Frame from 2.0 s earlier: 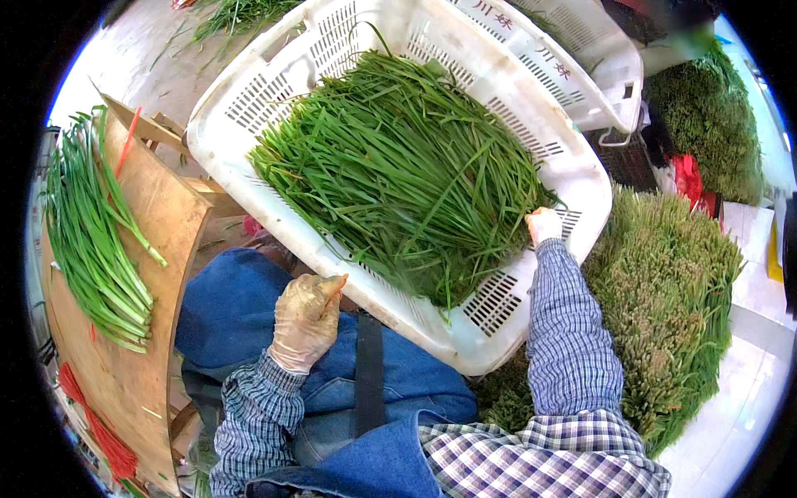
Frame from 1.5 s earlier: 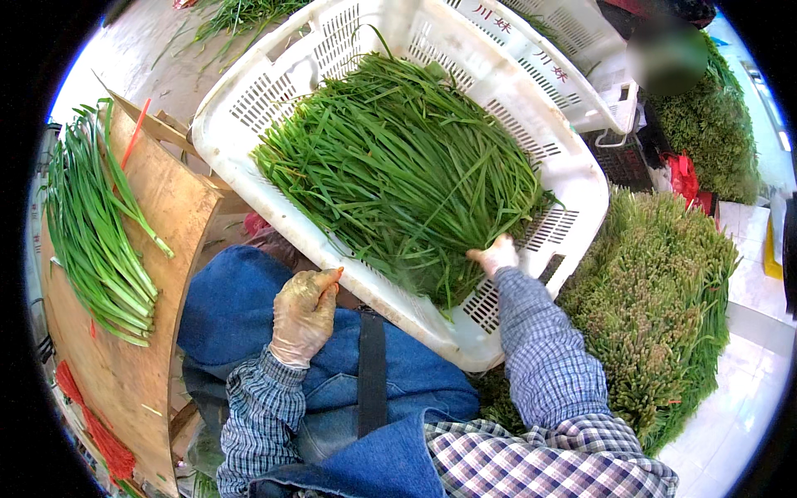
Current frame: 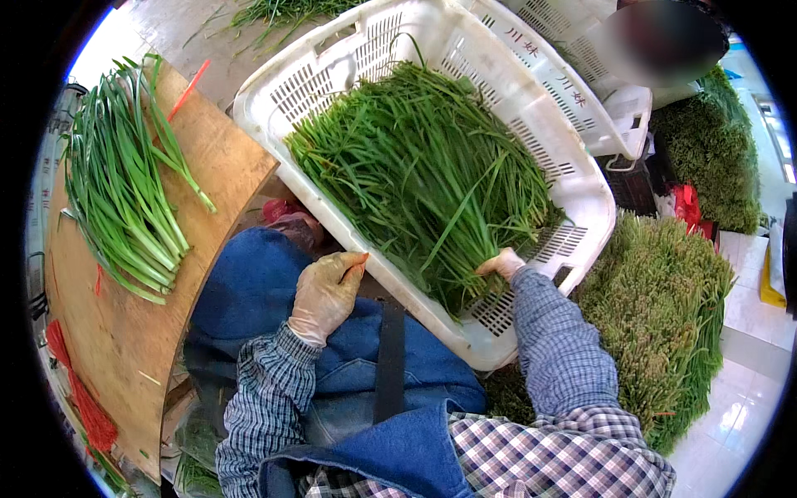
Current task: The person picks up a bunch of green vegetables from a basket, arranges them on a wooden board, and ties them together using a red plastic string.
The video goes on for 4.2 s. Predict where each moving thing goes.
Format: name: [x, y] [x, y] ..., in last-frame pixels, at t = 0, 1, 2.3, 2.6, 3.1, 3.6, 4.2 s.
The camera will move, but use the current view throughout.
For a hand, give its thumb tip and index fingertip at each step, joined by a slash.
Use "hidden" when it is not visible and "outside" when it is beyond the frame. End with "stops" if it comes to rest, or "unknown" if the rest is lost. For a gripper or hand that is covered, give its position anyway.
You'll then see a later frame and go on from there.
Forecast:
bunch of green garlic chives: [455, 212] [425, 205] [424, 197] [410, 160] [126, 439] [157, 443] [167, 437]
left hand: [358, 270]/[361, 259] [454, 242]/[428, 244] [433, 240]/[422, 240] [416, 279]/[386, 224] [185, 466]/[165, 454] [197, 487]/[181, 464] [189, 468]/[170, 433]
right hand: [478, 272]/[491, 259] [435, 286]/[436, 263] [458, 231]/[435, 239] [436, 278]/[424, 251] [174, 449]/[177, 454] [199, 447]/[207, 452] [198, 446]/[197, 424]

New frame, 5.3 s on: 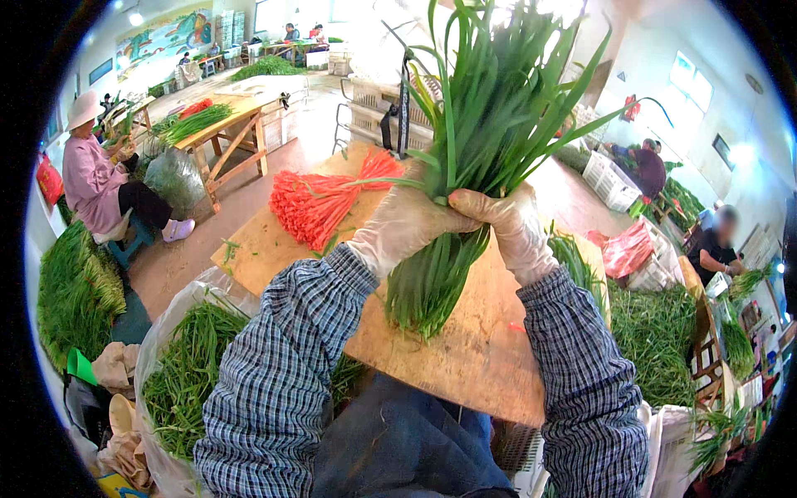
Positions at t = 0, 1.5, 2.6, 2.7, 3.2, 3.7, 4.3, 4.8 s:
bunch of green garlic chives: [473, 168] [497, 250] [495, 212] [492, 218] [467, 233] [454, 248] [454, 260] [449, 263]
left hand: [484, 227]/[468, 167] [364, 366]/[365, 353] [226, 372]/[218, 368] [284, 381]/[266, 370] [354, 344]/[312, 309] [336, 337]/[303, 327] [329, 373]/[293, 366] [334, 360]/[314, 336]
right hand: [455, 198]/[458, 162] [499, 139]/[516, 136] [572, 83]/[572, 95] [567, 88]/[566, 101] [551, 96]/[531, 102] [542, 99]/[532, 108] [545, 117]/[529, 128] [537, 117]/[530, 125]

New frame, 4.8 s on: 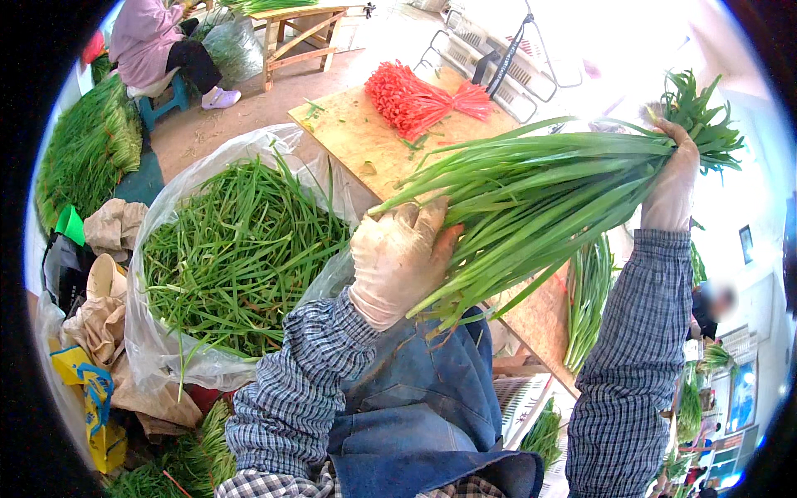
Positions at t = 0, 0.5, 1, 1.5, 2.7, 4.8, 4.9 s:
bunch of green garlic chives: [560, 187] [570, 181] [547, 190] [547, 189] [535, 172] [507, 170] [507, 169]
left hand: [443, 231]/[444, 198] [259, 256]/[256, 245] [401, 210]/[402, 198] [379, 274]/[378, 261] [315, 281]/[311, 267] [398, 276]/[410, 253] [401, 267]/[411, 242]
right hand: [663, 120]/[657, 122] [685, 141]/[669, 127] [662, 131]/[650, 126] [667, 143]/[653, 129] [648, 135]/[636, 130] [608, 134]/[600, 129] [607, 134]/[601, 129]

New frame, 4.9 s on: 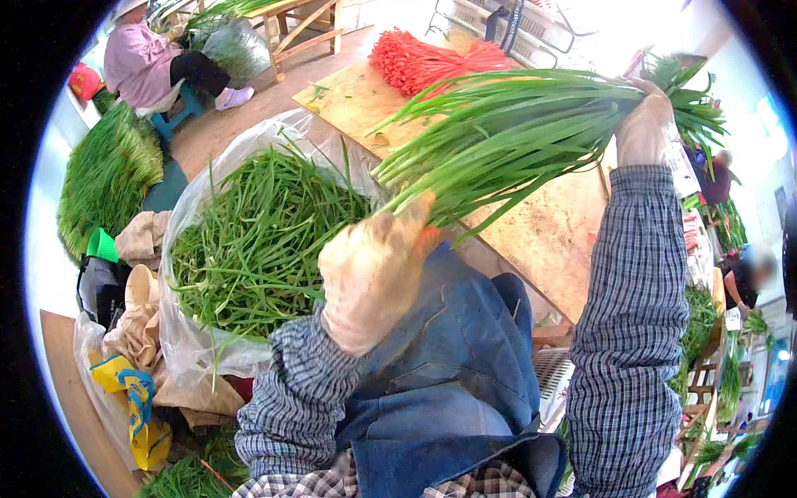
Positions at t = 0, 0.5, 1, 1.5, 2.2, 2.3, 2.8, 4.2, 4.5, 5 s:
bunch of green garlic chives: [536, 124] [537, 137] [532, 140] [544, 134] [556, 140] [548, 138] [560, 143] [549, 135] [577, 137] [543, 132]
left hand: [418, 240]/[425, 212] [426, 230]/[420, 222] [223, 157]/[265, 160] [429, 230]/[425, 208] [449, 211]/[441, 173] [446, 209]/[443, 174] [451, 197]/[461, 181] [462, 220]/[454, 203] [340, 200]/[346, 198] [444, 195]/[433, 170]
right hand: [638, 78]/[630, 74] [635, 62]/[634, 69] [636, 68]/[637, 77] [643, 97]/[643, 90] [666, 99]/[655, 97] [668, 99]/[657, 96] [684, 95]/[670, 89] [658, 120]/[647, 106] [684, 128]/[671, 114] [635, 114]/[631, 112]

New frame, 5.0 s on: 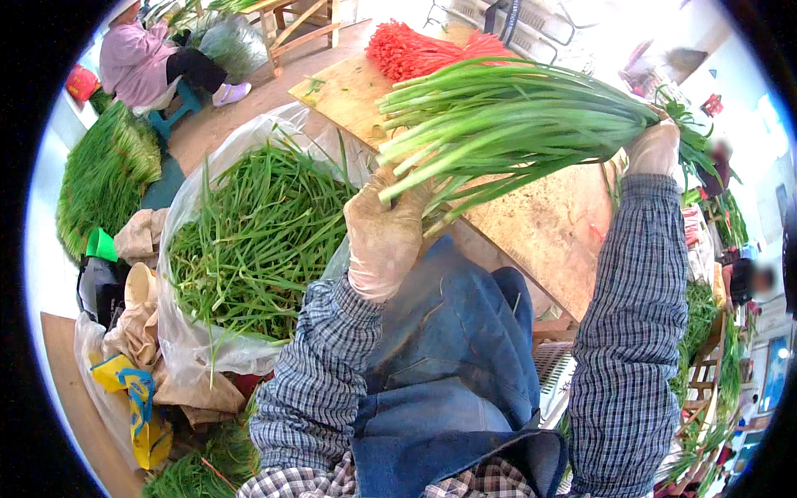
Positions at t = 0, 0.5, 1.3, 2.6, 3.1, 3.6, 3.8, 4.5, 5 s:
bunch of green garlic chives: [536, 124] [531, 124] [507, 125] [498, 129] [513, 137] [526, 196] [518, 217] [562, 234] [555, 258]
left hand: [434, 188]/[422, 163] [324, 227]/[326, 220] [291, 226]/[304, 190] [493, 240]/[490, 225] [360, 289]/[353, 257] [478, 242]/[478, 217] [287, 279]/[292, 267] [482, 229]/[469, 209] [444, 257]/[449, 245]
right hand: [628, 105]/[624, 104] [625, 109]/[623, 105] [623, 96]/[613, 91] [628, 98]/[616, 93] [627, 121]/[616, 112] [626, 163]/[615, 150] [610, 157]/[599, 145] [651, 173]/[643, 159] [664, 175]/[657, 166]

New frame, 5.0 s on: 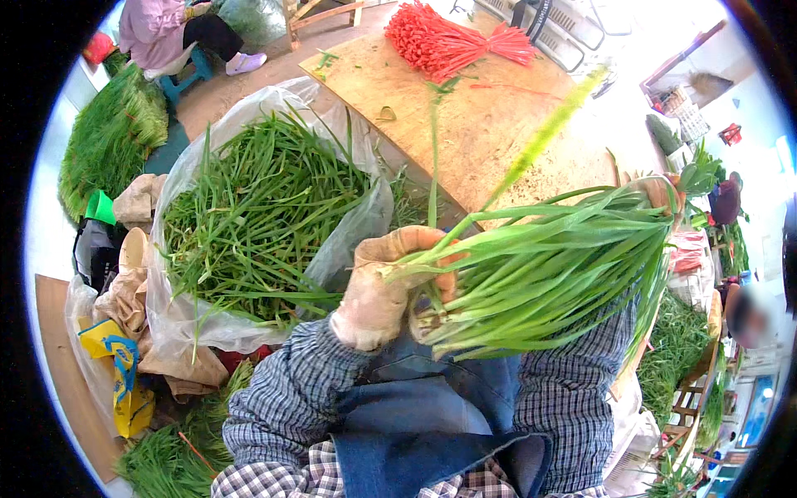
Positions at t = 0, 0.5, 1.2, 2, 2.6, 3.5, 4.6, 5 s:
bunch of green garlic chives: [560, 268] [579, 257] [583, 262] [609, 265] [606, 260] [596, 256] [590, 240] [592, 245]
left hand: [443, 258]/[450, 243] [214, 258]/[213, 241] [254, 240]/[250, 218] [508, 305]/[516, 271] [463, 308]/[472, 284] [475, 241]/[476, 228] [480, 257]/[489, 237] [239, 243]/[239, 235]
right hand: [684, 199]/[679, 188] [701, 207]/[697, 200] [710, 211]/[706, 209] [723, 219]/[719, 224] [732, 214]/[728, 224] [718, 208]/[714, 217] [707, 195]/[702, 192] [699, 204]/[691, 196]

